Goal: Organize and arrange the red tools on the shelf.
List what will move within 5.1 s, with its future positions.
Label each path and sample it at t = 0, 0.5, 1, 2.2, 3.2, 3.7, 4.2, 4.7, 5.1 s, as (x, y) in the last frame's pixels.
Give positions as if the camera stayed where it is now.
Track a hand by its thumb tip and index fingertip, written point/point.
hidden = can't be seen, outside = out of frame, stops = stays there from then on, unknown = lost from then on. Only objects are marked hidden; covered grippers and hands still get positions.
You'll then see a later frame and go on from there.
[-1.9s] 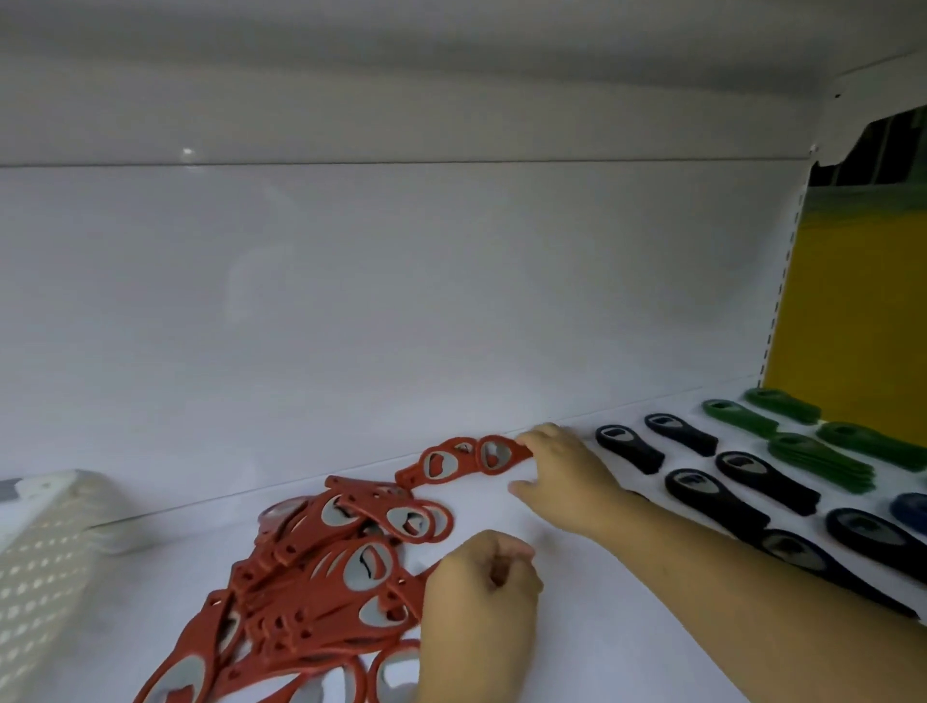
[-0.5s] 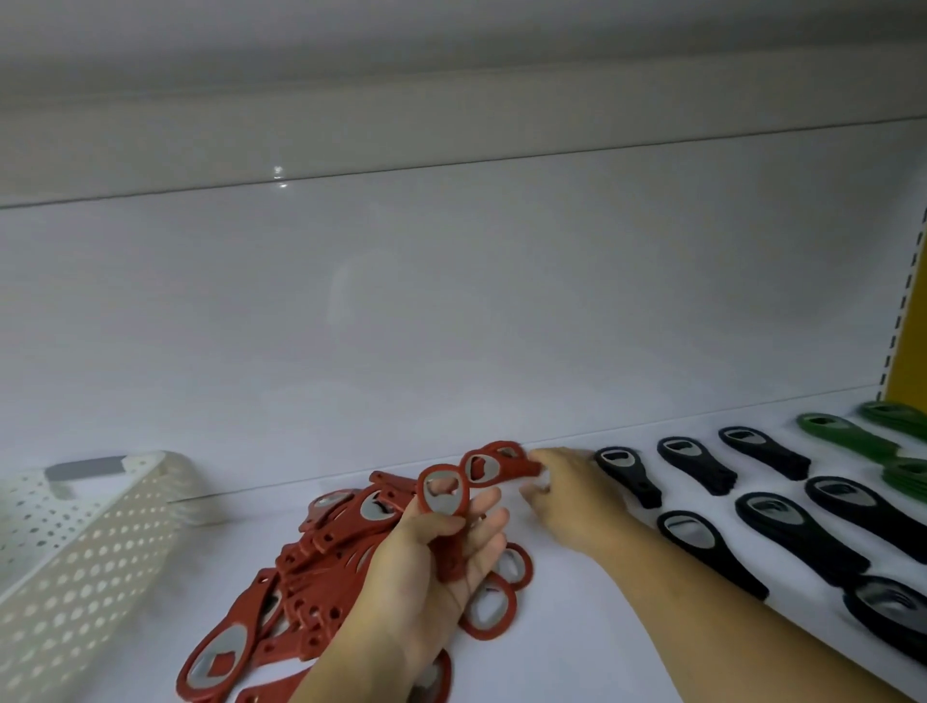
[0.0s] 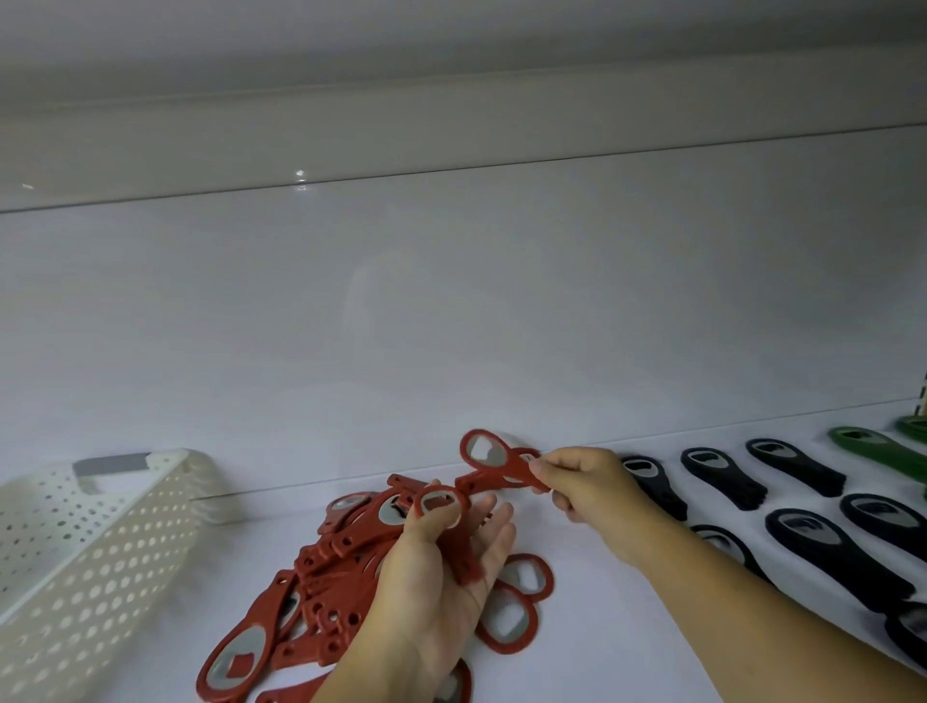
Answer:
stack of red bottle openers: (452, 530) (464, 558) (478, 559) (492, 555) (543, 565) (610, 592) (633, 610) stops
left hand: (469, 508)/(482, 490) (461, 511)/(479, 499) (489, 541)/(513, 517) (523, 531)/(547, 527) (582, 590)/(568, 488) (682, 656)/(662, 539) (671, 702)/(676, 557) outside/(682, 561) outside/(679, 556)
right hand: (529, 459)/(523, 472) (540, 466)/(537, 475) (516, 489)/(521, 488) (505, 472)/(494, 479) (599, 697)/(573, 629) (613, 701)/(611, 675) outside/(634, 699) outside/(623, 693) outside

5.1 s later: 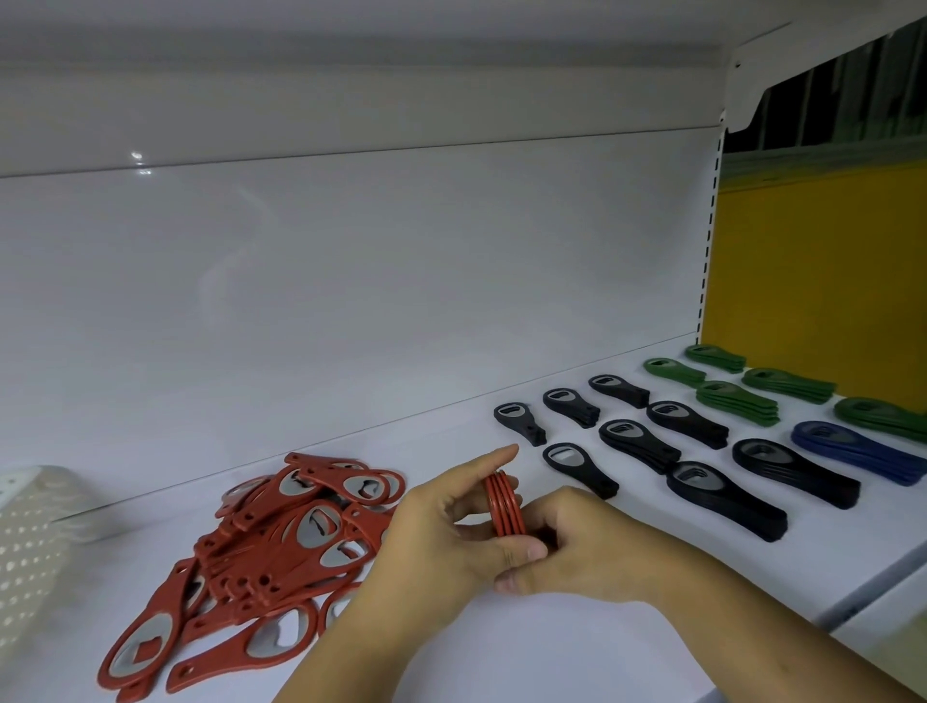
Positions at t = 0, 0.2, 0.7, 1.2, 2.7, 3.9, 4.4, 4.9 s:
stack of red bottle openers: (505, 515) (511, 520) (489, 514) (596, 529) (625, 507) stops
stack of red bottle openers: hidden hidden hidden hidden hidden (297, 514) (310, 533) (253, 515)
left hand: (541, 556)/(524, 453) (545, 558)/(541, 466) (504, 512)/(486, 445) (549, 565)/(525, 487) (325, 495)/(330, 483) (306, 494)/(350, 485) (321, 512)/(358, 487) (260, 464)/(280, 447)
right hand: (491, 584)/(513, 572) (491, 589)/(502, 578) (503, 563)/(525, 577) (626, 594)/(677, 580) (348, 519)/(384, 504) (399, 435)/(384, 446) (345, 468)/(325, 456) (316, 538)/(330, 525)

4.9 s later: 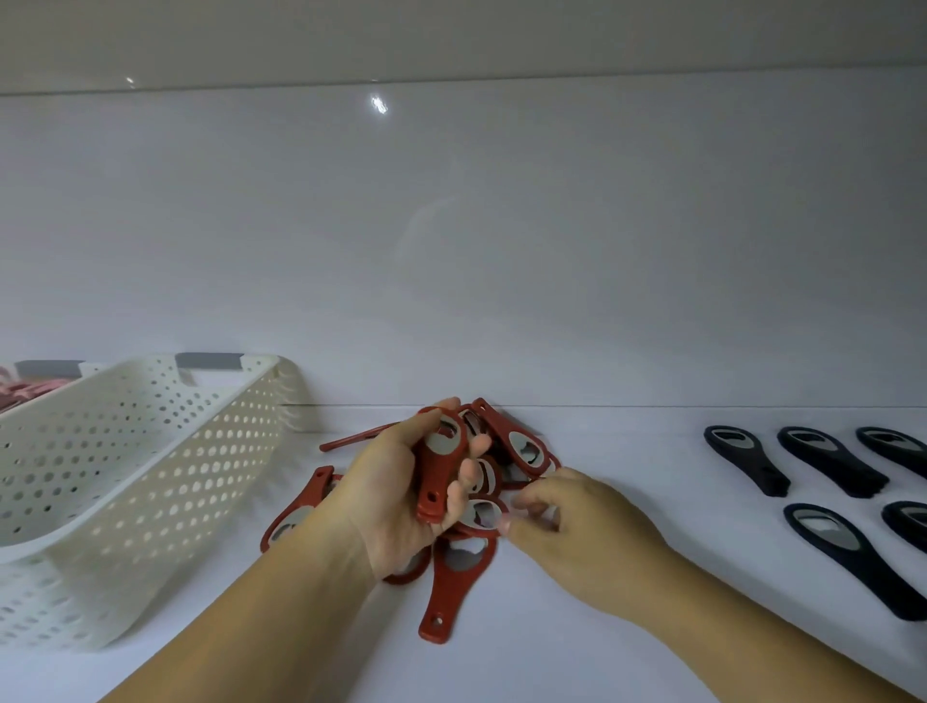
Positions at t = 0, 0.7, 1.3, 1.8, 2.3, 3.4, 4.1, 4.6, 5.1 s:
stack of red bottle openers: (439, 464) (518, 508) (483, 521) (427, 468) (432, 473) (504, 499) (570, 497) (564, 498) (546, 486)
left hand: (454, 414)/(476, 403) (539, 412)/(569, 440) (498, 431)/(545, 492) (440, 424)/(461, 422) (435, 412)/(475, 433) (538, 452)/(535, 431) (574, 519)/(588, 432) (589, 526)/(586, 452) (537, 469)/(540, 423)
right hand: (493, 511)/(502, 500) (541, 506)/(549, 525) (564, 437)/(556, 442) (474, 549)/(461, 501) (508, 488)/(509, 505) (487, 582)/(529, 576) (549, 550)/(572, 554) (534, 565)/(577, 564) (542, 551)/(579, 552)

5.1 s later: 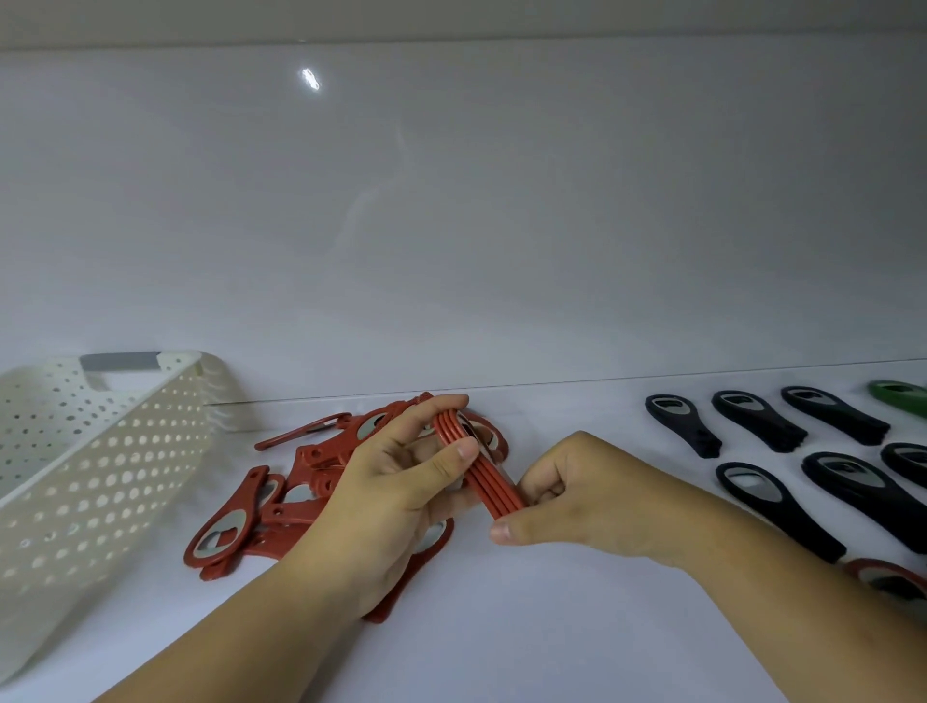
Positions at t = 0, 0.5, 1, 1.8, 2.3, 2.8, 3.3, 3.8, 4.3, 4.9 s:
stack of red bottle openers: (479, 467) (597, 428) (608, 422) stops
stack of red bottle openers: hidden hidden hidden (464, 431) (438, 419) (365, 432) (363, 424) (387, 428) (392, 430) (399, 430)
red bottle opener: (407, 571) (407, 571) (407, 571) (407, 571) (407, 571) (407, 571) (407, 571) (407, 571) (415, 554) (449, 431)
left hand: (472, 450)/(477, 403) (523, 509)/(516, 453) (538, 526)/(562, 488) (508, 510)/(531, 520) (397, 397)/(472, 459) (372, 424)/(383, 432) (375, 412)/(382, 451) (390, 427)/(407, 434) (388, 431)/(413, 433) (396, 427)/(418, 432)
right hand: (482, 533)/(523, 529) (601, 470)/(646, 459) (627, 448)/(640, 436) (464, 446)/(494, 430) (463, 447)/(450, 402) (454, 457)/(455, 442) (492, 412)/(488, 414) (446, 457)/(458, 466) (428, 512)/(438, 501) (494, 412)/(500, 405)

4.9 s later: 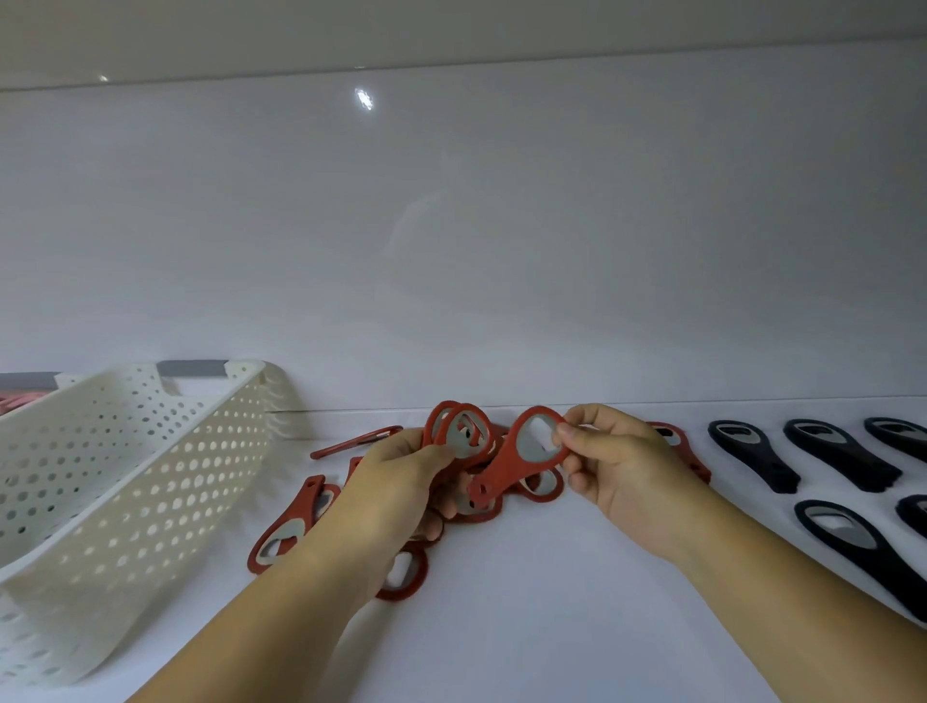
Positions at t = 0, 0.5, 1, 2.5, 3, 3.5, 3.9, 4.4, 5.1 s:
stack of red bottle openers: (455, 446) (471, 453) (477, 462) (498, 490) (538, 498) (521, 498) (542, 533) (777, 586) (761, 550)
left hand: (452, 444)/(473, 450) (479, 470)/(494, 462) (470, 457)/(491, 468) (536, 476)/(527, 444) (554, 542)/(559, 429) (557, 508)/(534, 438) (549, 516)/(546, 449) (589, 611)/(607, 571) (460, 449)/(466, 454)
right hand: (551, 432)/(560, 426) (544, 449)/(555, 441) (605, 383)/(600, 410) (482, 569)/(469, 532) (509, 562)/(540, 555) (519, 552)/(536, 555) (543, 571)/(575, 591) (775, 617)/(851, 597) (554, 493)/(594, 523)

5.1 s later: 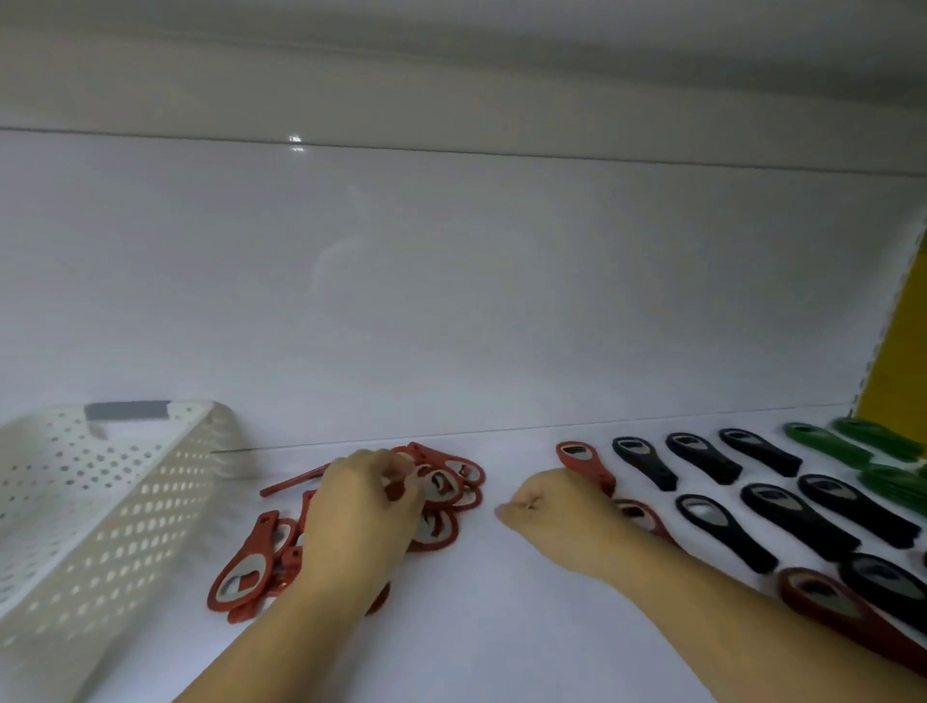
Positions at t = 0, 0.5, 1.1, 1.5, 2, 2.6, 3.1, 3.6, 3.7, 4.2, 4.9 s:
stack of red bottle openers: hidden (429, 495) (439, 481) (419, 497) (372, 487) (363, 477) (348, 487) (404, 516) (418, 522) (390, 503) (475, 501)
left hand: (418, 473)/(423, 477) (429, 501)/(423, 466) (438, 461)/(474, 469) (432, 484)/(449, 470) (389, 467)/(399, 443) (382, 454)/(389, 437) (364, 459)/(354, 425) (429, 458)/(455, 464) (435, 447)/(466, 470) (418, 467)/(414, 423) (494, 531)/(496, 442)
right hand: (498, 505)/(531, 527) (446, 484)/(458, 482) (457, 450)/(459, 450) (455, 459)/(455, 466) (453, 489)/(457, 500) (444, 489)/(447, 498) (429, 510)/(441, 509) (472, 442)/(466, 449) (460, 452)/(456, 472) (417, 532)/(427, 549) (463, 561)/(483, 544)

